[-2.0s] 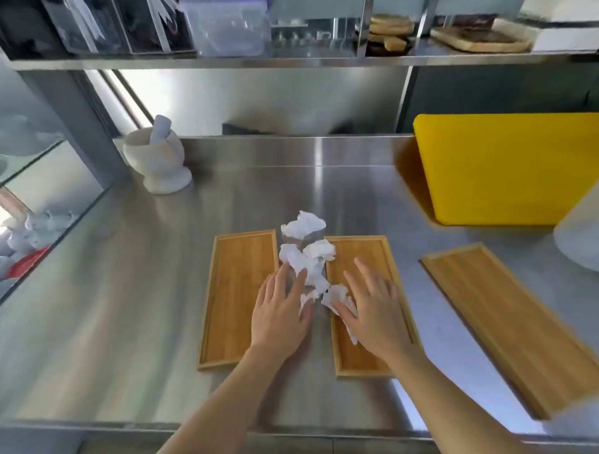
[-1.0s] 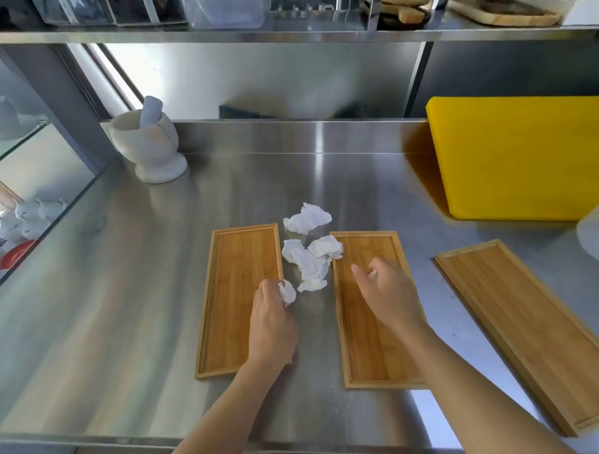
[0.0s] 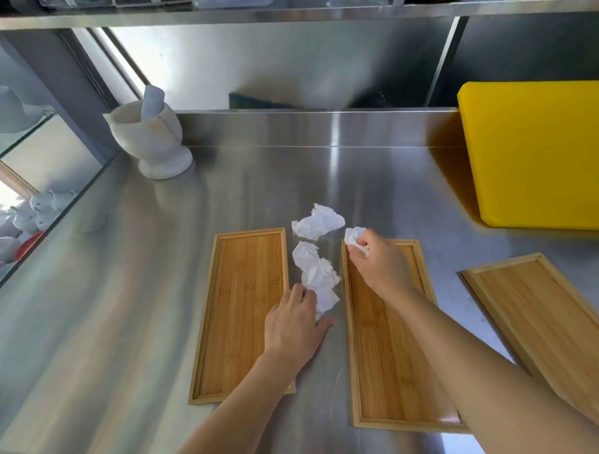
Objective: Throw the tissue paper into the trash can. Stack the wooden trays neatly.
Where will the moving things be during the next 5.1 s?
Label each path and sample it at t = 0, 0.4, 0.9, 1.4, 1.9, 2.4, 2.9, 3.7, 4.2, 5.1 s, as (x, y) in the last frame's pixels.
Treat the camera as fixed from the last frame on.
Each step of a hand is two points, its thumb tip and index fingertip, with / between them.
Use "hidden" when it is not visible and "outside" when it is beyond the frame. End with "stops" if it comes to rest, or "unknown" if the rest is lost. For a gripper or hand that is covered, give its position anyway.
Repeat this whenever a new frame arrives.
small crumpled white tissue: (356, 239) (371, 231) hidden hidden hidden hidden hidden hidden hidden hidden
small crumpled white tissue: (324, 300) (294, 284) (272, 245) hidden hidden hidden hidden hidden hidden hidden
large crumpled white tissue: (314, 267) (314, 267) (314, 267) (304, 269) (349, 255) (574, 342) outside outside outside hidden
crumpled white tissue: (318, 223) (318, 223) (318, 223) (325, 222) (318, 220) (456, 263) outside outside outside outside
left hand: (332, 303)/(315, 287) (299, 283)/(297, 269) (277, 233)/(271, 227) (319, 239)/(320, 221) (311, 221)/(328, 221) (450, 267)/(456, 275) outside outside outside outside
right hand: (353, 240)/(359, 245) (375, 240)/(366, 230) (322, 243)/(340, 240) (298, 270)/(316, 251) (353, 247)/(357, 249) (576, 335)/(573, 332) outside outside outside outside

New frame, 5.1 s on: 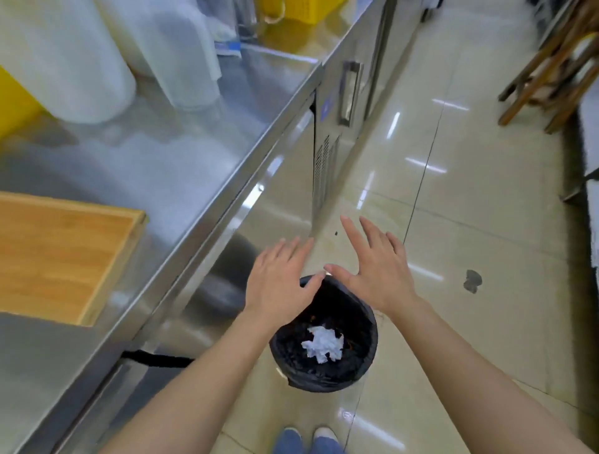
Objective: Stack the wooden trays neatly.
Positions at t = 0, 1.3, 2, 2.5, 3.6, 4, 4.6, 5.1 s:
wooden tray: (61, 257) (61, 257) (54, 254) outside outside outside outside outside
left hand: (323, 269)/(308, 235) outside outside/(13, 308) outside outside outside outside outside
right hand: (326, 261)/(343, 211) (33, 217)/(76, 161) (54, 230)/(92, 234) outside outside outside outside outside

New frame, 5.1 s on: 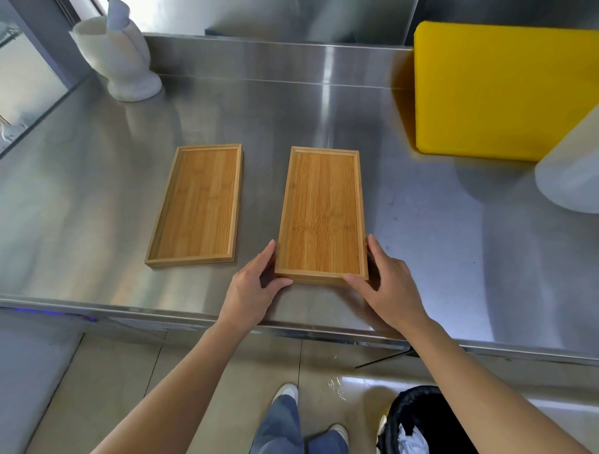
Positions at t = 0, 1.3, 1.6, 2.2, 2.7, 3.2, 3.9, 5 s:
wooden tray: (323, 212) (324, 208) (324, 208) (324, 208) (324, 208) hidden hidden (316, 276)
wooden tray: (198, 204) (207, 212) (236, 178) (331, 200) (324, 206) stops
left hand: (288, 276)/(270, 238) (164, 225)/(169, 231) (187, 191)/(197, 197) (294, 227)/(309, 204) (289, 235)/(287, 211) (311, 272)/(300, 222) (313, 273)/(295, 222) (265, 217)/(284, 238)
right hand: (339, 271)/(367, 232) (220, 213)/(235, 210) (262, 177)/(263, 182) (370, 214)/(371, 210) (357, 222)/(359, 220) (334, 239)/(361, 212) (324, 274)/(351, 223) (377, 220)/(345, 231)

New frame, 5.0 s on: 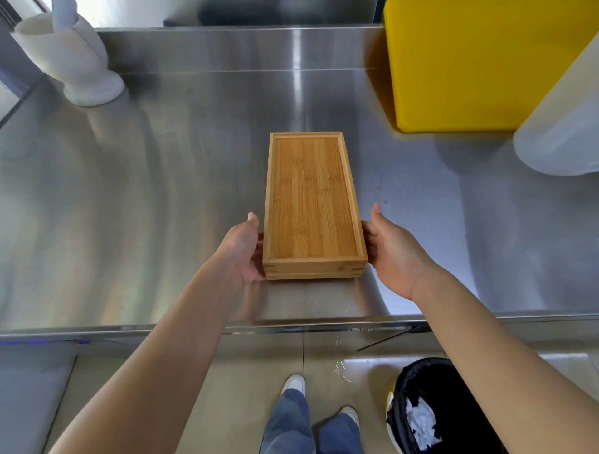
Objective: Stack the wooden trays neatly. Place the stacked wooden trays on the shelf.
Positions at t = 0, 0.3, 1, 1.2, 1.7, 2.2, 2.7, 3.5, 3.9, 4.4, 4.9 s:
wooden tray: (314, 269) (308, 275) (311, 271) (313, 270) (299, 222) (281, 76) outside outside outside outside outside
wooden tray: (314, 276) (308, 280) (312, 278) (314, 276) (298, 228) (278, 73) outside outside outside outside outside
wooden tray: (311, 197) (308, 198) (307, 197) (307, 196) (293, 152) outside outside outside outside outside outside
left hand: (254, 215)/(276, 235) (259, 213)/(279, 236) (265, 209)/(277, 225) (270, 213)/(281, 227) (257, 161)/(268, 186) outside/(238, 37) outside outside outside outside outside
right hand: (369, 206)/(337, 220) (361, 218)/(338, 227) (352, 204)/(342, 223) (351, 202)/(343, 219) (336, 160)/(329, 180) outside/(309, 21) outside outside outside outside outside

